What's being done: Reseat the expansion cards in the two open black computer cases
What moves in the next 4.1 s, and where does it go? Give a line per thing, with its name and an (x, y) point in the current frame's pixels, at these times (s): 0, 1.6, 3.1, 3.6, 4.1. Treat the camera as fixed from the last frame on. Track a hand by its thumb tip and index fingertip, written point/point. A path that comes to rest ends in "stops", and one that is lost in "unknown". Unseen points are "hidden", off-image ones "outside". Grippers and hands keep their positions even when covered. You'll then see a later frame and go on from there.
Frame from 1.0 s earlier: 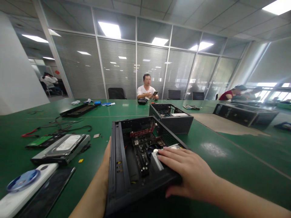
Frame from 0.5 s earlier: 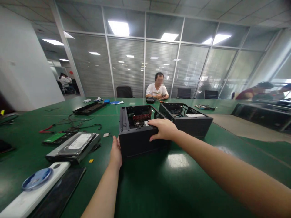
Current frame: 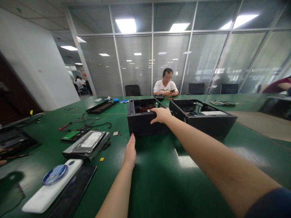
open black computer case with teal fan: (202, 117) (204, 124) outside outside (206, 198)
right hand: (150, 124)/(151, 111) (198, 118)/(200, 118) outside outside outside

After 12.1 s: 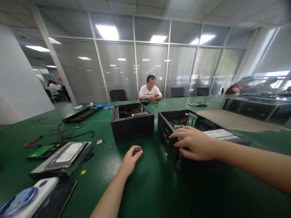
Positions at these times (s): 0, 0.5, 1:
open black computer case with teal fan: (198, 140) (190, 119) (192, 117)
right hand: (181, 151)/(177, 150) (183, 119)/(180, 119) (151, 122)/(150, 116)

